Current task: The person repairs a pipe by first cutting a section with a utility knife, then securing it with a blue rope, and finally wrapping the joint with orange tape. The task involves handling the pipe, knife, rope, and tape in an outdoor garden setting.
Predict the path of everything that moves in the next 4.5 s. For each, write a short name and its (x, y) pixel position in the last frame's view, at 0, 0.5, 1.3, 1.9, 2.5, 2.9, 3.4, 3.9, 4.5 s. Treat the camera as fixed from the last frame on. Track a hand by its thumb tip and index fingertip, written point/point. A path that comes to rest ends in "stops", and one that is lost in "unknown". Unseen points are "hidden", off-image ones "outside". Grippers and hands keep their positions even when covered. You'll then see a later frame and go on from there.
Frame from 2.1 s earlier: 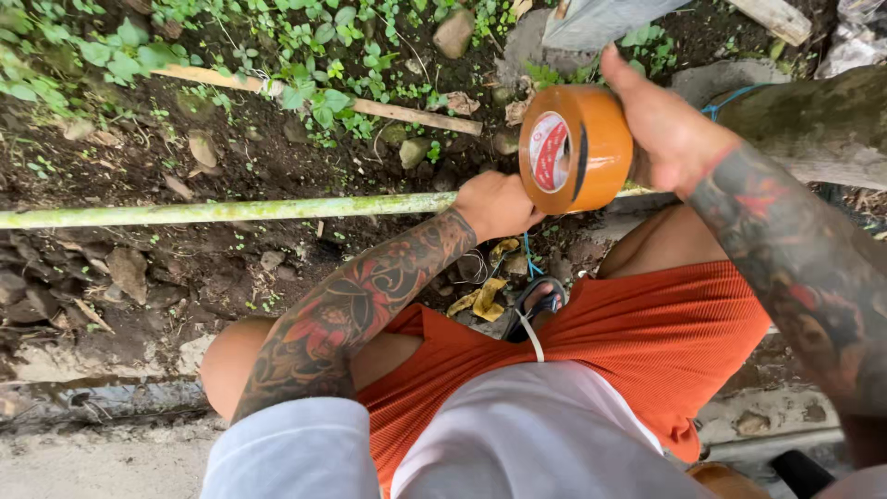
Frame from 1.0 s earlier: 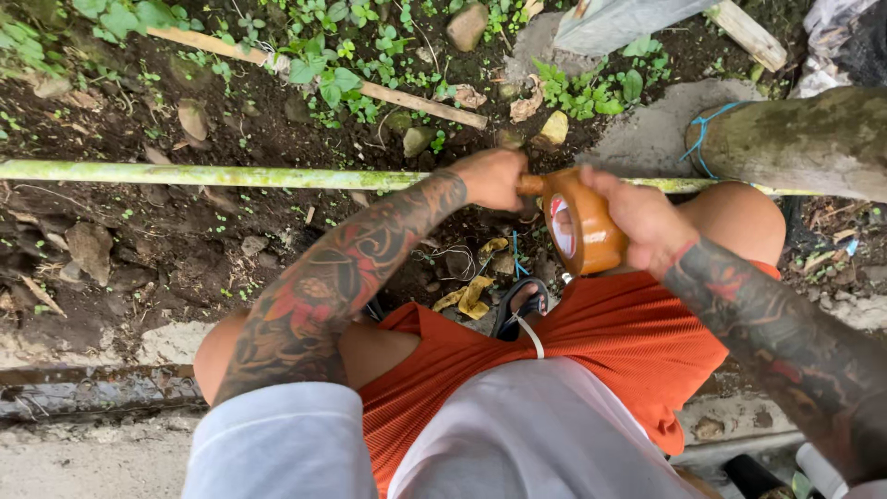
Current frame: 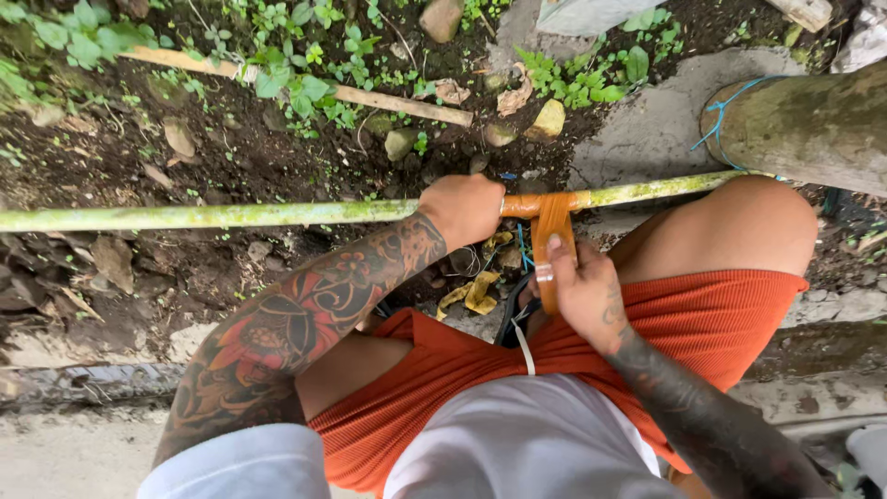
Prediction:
orange tape roll: (553, 263) (550, 247) (532, 149) (538, 130) (555, 182) (552, 224) (531, 251) (493, 253) (513, 256)
long mossy white pipe: (395, 211) (398, 217) (399, 218) (410, 202) (410, 202) (405, 181) (418, 192) (408, 194) (423, 166)
left hand: (487, 216)/(484, 212) (497, 230)/(487, 221) (558, 161)/(529, 161) (541, 185)/(529, 139) (528, 229)/(533, 208) (496, 173)/(514, 148) (509, 197)/(523, 175) (494, 203)/(503, 182) (537, 191)/(505, 166)
right hand: (553, 242)/(545, 266) (548, 263)/(550, 256) (535, 208)/(539, 173) (595, 131)/(584, 164) (530, 109)/(518, 133) (560, 182)/(528, 190) (540, 196)/(522, 219) (494, 279)/(498, 242) (511, 265)/(519, 259)

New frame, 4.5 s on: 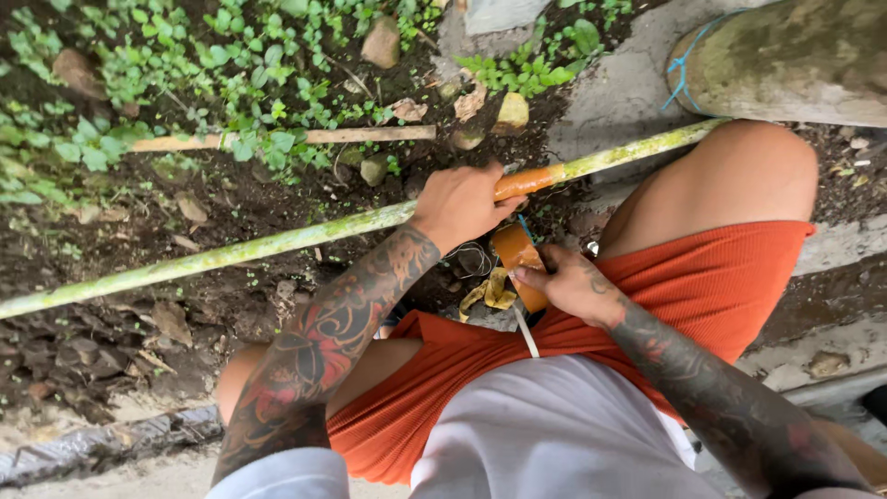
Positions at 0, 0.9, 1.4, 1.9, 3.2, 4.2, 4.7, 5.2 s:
orange tape roll: (520, 265) (507, 261) (507, 263) (510, 261) (484, 275) (506, 271) (506, 249) (447, 222)
long mossy white pipe: (392, 215) (400, 205) (400, 210) (389, 211) (386, 212) (369, 191) (365, 202) (356, 198)
left hand: (527, 201)/(493, 180) (514, 189)/(499, 173) (539, 195)/(511, 157) (516, 206)/(501, 149) (510, 202)/(481, 190) (507, 242)/(494, 227) (479, 187)/(466, 166) (472, 211)/(467, 185)
right hand: (518, 275)/(528, 266) (501, 285)/(515, 257) (501, 289)/(518, 260) (501, 277)/(519, 243) (478, 304)/(491, 259) (504, 292)/(503, 252) (503, 286)/(492, 255) (491, 243)/(480, 229)

